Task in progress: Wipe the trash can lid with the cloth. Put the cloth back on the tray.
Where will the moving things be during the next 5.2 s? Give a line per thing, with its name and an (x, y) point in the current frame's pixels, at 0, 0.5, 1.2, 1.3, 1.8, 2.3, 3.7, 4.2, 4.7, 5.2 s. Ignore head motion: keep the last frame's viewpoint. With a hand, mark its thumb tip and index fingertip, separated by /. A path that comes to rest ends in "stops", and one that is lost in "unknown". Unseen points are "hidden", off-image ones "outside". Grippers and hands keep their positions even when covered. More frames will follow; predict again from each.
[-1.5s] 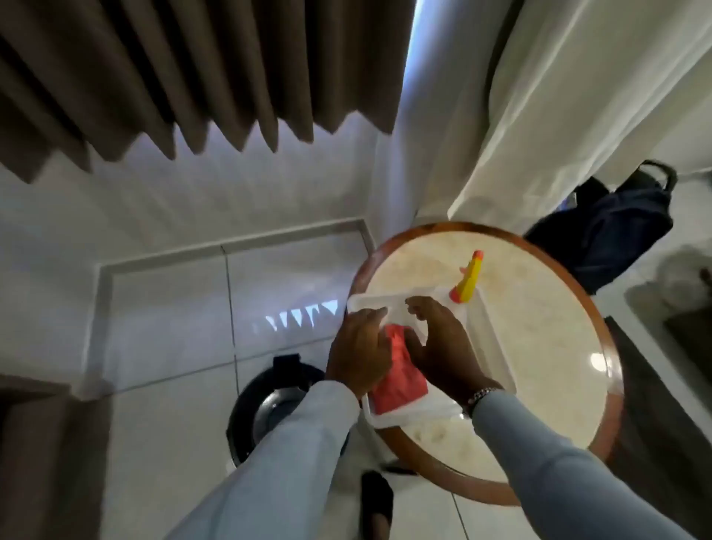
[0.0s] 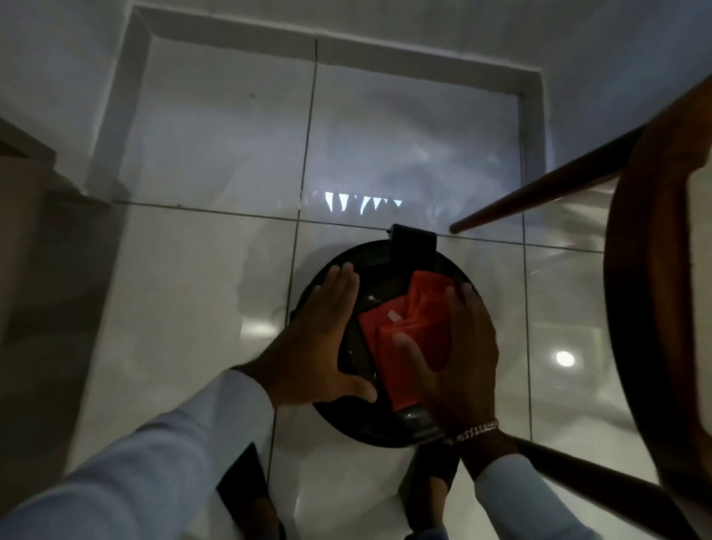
red cloth: (409, 334) (402, 308) (395, 295) (381, 337) (421, 342) (367, 345) (368, 335) (337, 339) (366, 358) outside
left hand: (381, 392)/(356, 272) (368, 400)/(360, 281) (370, 398)/(359, 279) (371, 399)/(361, 279) (371, 398)/(359, 277) (374, 397)/(360, 281) (387, 364)/(372, 322) (375, 355)/(335, 334) (361, 380)/(316, 340) outside
right hand: (399, 336)/(450, 288) (382, 328)/(387, 297) (377, 313)/(379, 287) (374, 367)/(372, 333) (409, 366)/(408, 334) (353, 363)/(347, 334) (420, 320)/(430, 283) (410, 319)/(429, 281) (397, 358)/(423, 318) outside

